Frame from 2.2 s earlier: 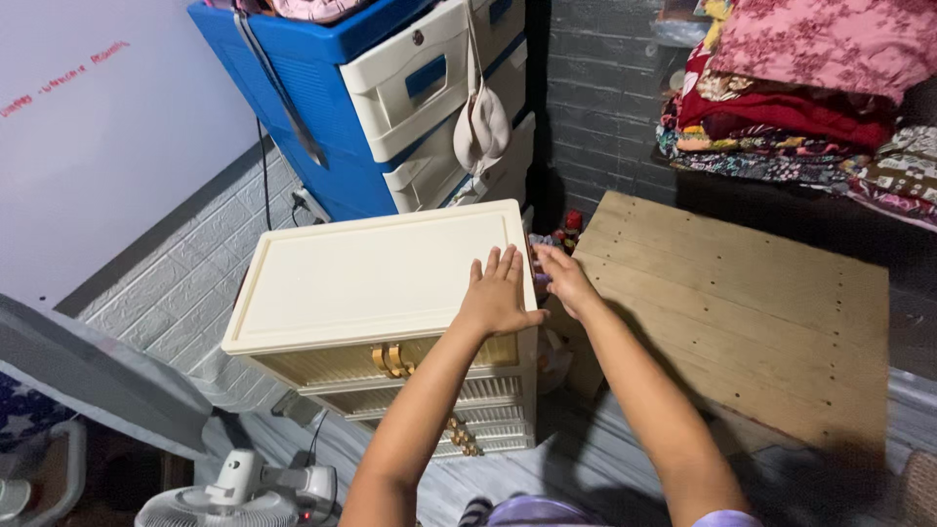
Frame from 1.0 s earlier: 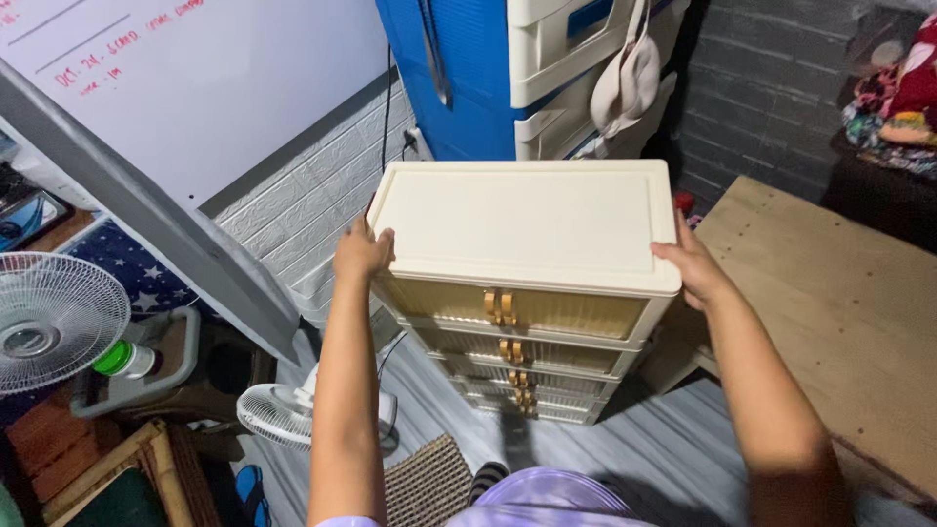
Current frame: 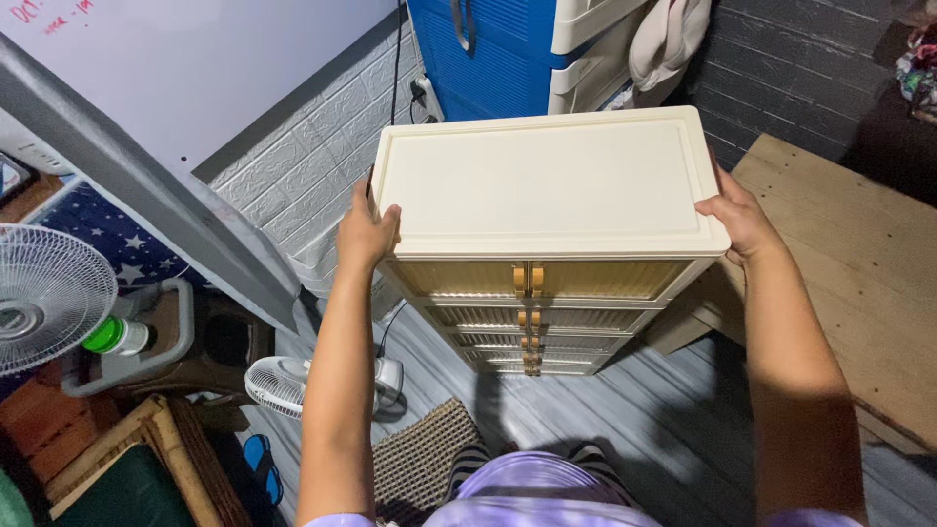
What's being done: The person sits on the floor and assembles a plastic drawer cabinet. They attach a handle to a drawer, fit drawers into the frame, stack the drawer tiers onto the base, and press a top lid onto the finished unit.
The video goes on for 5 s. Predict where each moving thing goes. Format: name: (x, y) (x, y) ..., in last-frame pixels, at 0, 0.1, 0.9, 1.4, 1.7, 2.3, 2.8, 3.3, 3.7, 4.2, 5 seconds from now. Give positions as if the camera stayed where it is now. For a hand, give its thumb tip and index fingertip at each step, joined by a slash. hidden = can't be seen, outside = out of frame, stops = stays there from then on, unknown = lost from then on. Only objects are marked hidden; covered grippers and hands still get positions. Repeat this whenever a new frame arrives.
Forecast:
cream plastic drawer cabinet with gold handles: (537, 246) (534, 245) (503, 217) (495, 210) (500, 202) (503, 206) (517, 206) (512, 210) (494, 214) (490, 218) (436, 219)
left hand: (397, 211)/(361, 179) (392, 210)/(356, 180) (358, 227)/(324, 201) (351, 218)/(325, 195) (358, 205)/(333, 185) (358, 210)/(335, 199) (386, 220)/(349, 194) (376, 237)/(343, 205) (352, 214)/(325, 178) (346, 210)/(321, 179) (297, 235)/(303, 230)
right hand: (698, 208)/(697, 157) (692, 204)/(689, 153) (644, 145)/(630, 105) (629, 134)/(619, 96) (635, 129)/(626, 91) (574, 201)/(593, 172) (541, 212)/(539, 183) (537, 212)/(534, 188) (512, 216)/(510, 192) (527, 208)/(542, 182) (576, 165)/(565, 149)

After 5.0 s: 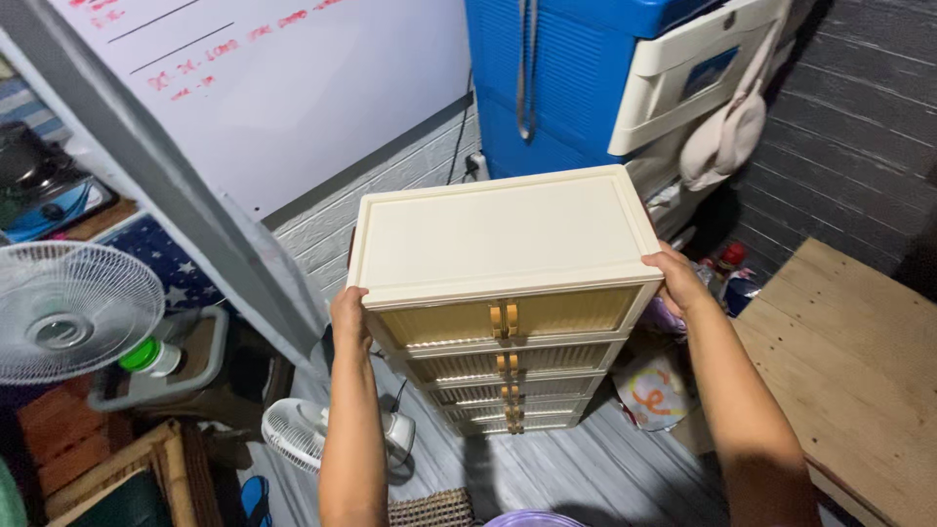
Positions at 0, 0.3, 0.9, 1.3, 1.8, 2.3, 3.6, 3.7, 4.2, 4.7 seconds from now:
cream plastic drawer cabinet with gold handles: (502, 294) (471, 293) (450, 275) (454, 268) (438, 260) (442, 246) (433, 226) (428, 225) (433, 227) (439, 228)
left hand: (361, 292)/(367, 287) (332, 304)/(337, 292) (328, 297)/(298, 271) (441, 266)/(439, 242) (430, 254)/(434, 235) (409, 283)/(386, 255) (378, 257)/(350, 244) (377, 258)/(350, 244) (379, 262)/(353, 241) (413, 293)/(370, 260)
right hand: (648, 258)/(635, 240) (603, 236)/(589, 221) (569, 201)/(578, 193) (571, 202)/(563, 199) (543, 179)/(534, 178) (516, 217)/(521, 191) (499, 183)/(506, 156) (496, 180)/(501, 153) (499, 185)/(504, 155) (491, 219)/(491, 179)

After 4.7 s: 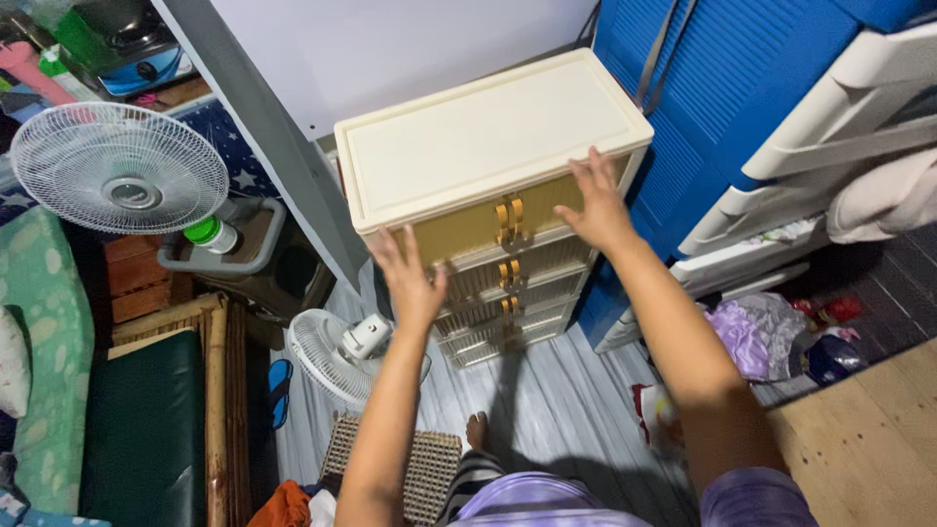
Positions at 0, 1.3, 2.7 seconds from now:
left hand: (446, 271)/(407, 227) (430, 333)/(451, 313) (442, 339)/(457, 319)
right hand: (558, 211)/(572, 164) (669, 304)/(621, 288) (656, 301)/(612, 290)

